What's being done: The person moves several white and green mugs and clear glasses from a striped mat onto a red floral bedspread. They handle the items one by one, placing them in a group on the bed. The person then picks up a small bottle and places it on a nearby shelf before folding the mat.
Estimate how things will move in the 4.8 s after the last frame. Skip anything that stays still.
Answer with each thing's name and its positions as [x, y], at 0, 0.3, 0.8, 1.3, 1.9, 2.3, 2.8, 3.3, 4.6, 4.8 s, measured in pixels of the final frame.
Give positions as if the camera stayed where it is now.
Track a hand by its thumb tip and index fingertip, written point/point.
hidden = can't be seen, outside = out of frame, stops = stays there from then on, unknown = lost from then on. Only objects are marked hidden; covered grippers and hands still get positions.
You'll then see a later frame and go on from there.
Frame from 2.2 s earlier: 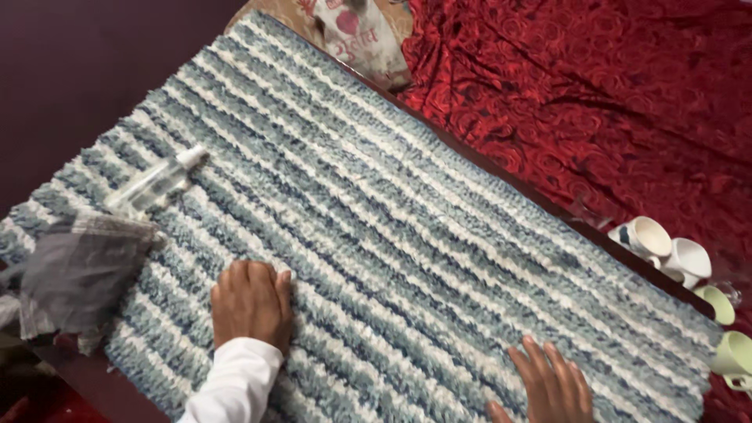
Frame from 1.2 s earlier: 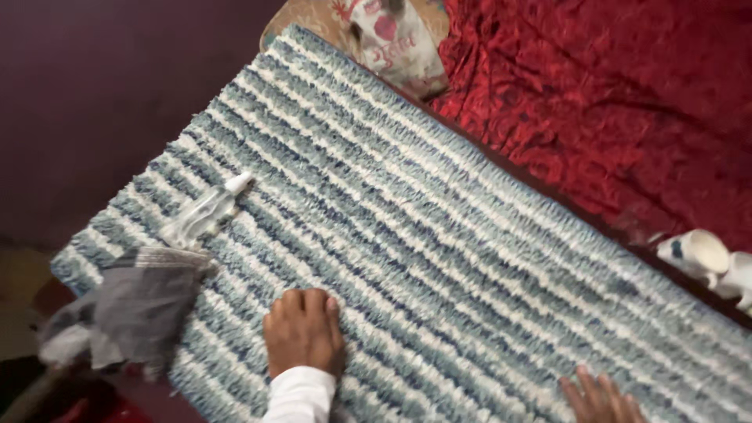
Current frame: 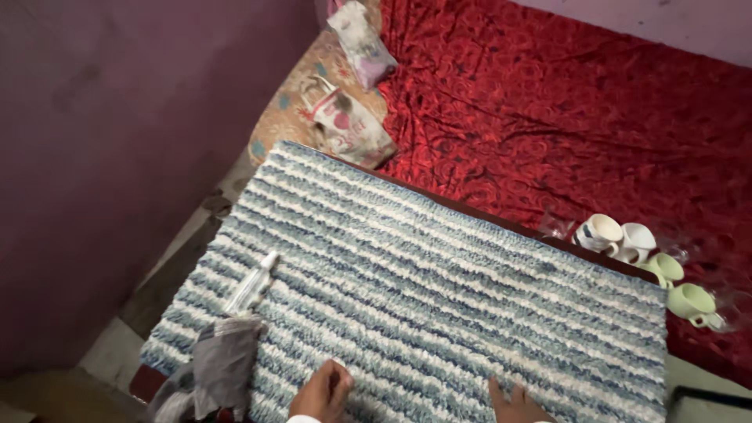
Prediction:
small clear spray bottle: [251, 286] [251, 286] [251, 286] [252, 273] [267, 305] [275, 322] [276, 346] [274, 358] outside outside
grey cloth: [217, 367] [217, 367] [217, 367] [217, 367] [217, 367] [217, 367] [249, 364] [257, 340] [307, 384] [287, 388]
left hand: [348, 379]/[342, 381] [316, 392]/[313, 383] [247, 311]/[225, 277] [250, 292]/[233, 264] [267, 322]/[262, 285] [270, 348]/[259, 298] [243, 380]/[215, 373] [245, 349]/[226, 306] outside/[311, 388] outside/[287, 387]
right hand: [498, 408]/[490, 381] [475, 411]/[476, 387] [378, 369]/[396, 326] [310, 357]/[332, 324] [255, 331]/[296, 282] [256, 329]/[289, 295] [256, 352]/[289, 315] [259, 366]/[294, 326] outside/[320, 415] outside/[285, 417]

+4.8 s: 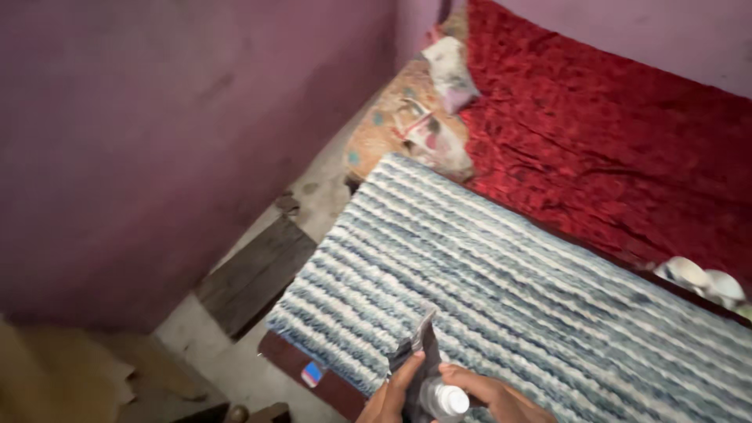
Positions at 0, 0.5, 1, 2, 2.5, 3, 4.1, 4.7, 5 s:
small clear spray bottle: [442, 399] [372, 401] [217, 397] outside outside outside outside outside hidden
grey cloth: [417, 362] [346, 363] outside outside outside outside outside stops
left hand: [424, 401]/[418, 360] [361, 389]/[363, 368] outside/[156, 422] outside outside outside outside outside outside/[445, 376]
right hand: [464, 411]/[455, 376] [400, 397]/[386, 374] [253, 411]/[241, 355] outside outside outside outside outside/[378, 382] [497, 414]/[533, 344]

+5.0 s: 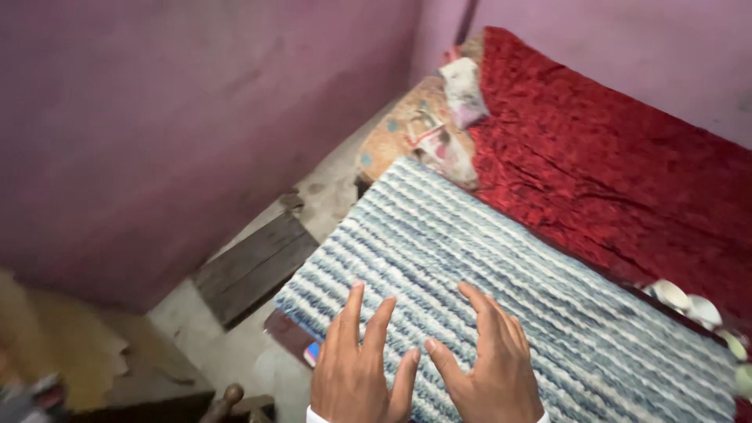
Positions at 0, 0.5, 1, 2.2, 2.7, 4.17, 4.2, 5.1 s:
blue and white striped mat: [499, 311] [499, 311] [499, 311] [499, 311] [499, 311] [541, 347] [545, 348] [531, 337]
left hand: [412, 358]/[388, 301] [490, 344]/[490, 278] [494, 354]/[494, 293] outside/[654, 416] outside/[669, 422] outside outside outside
right hand: [431, 343]/[466, 285] [538, 349]/[587, 313] [579, 403]/[626, 401] outside outside outside outside outside

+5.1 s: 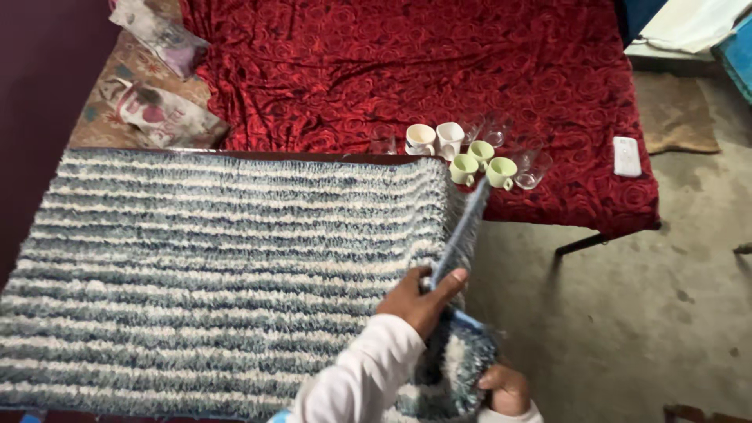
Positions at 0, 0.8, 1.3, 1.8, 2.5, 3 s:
blue and white striped mat: [241, 280] [188, 269] [203, 269] [200, 273] [197, 270] [189, 276]
left hand: [459, 280]/[425, 276] [309, 273]/[310, 248] [232, 328]/[227, 300] [256, 312]/[252, 302] [296, 277]/[284, 236] [218, 293]/[222, 253]
right hand: [491, 382]/[462, 344] [381, 335]/[353, 331] [358, 349]/[355, 347] [380, 336]/[406, 324] [390, 342]/[401, 335] [373, 344]/[387, 332]

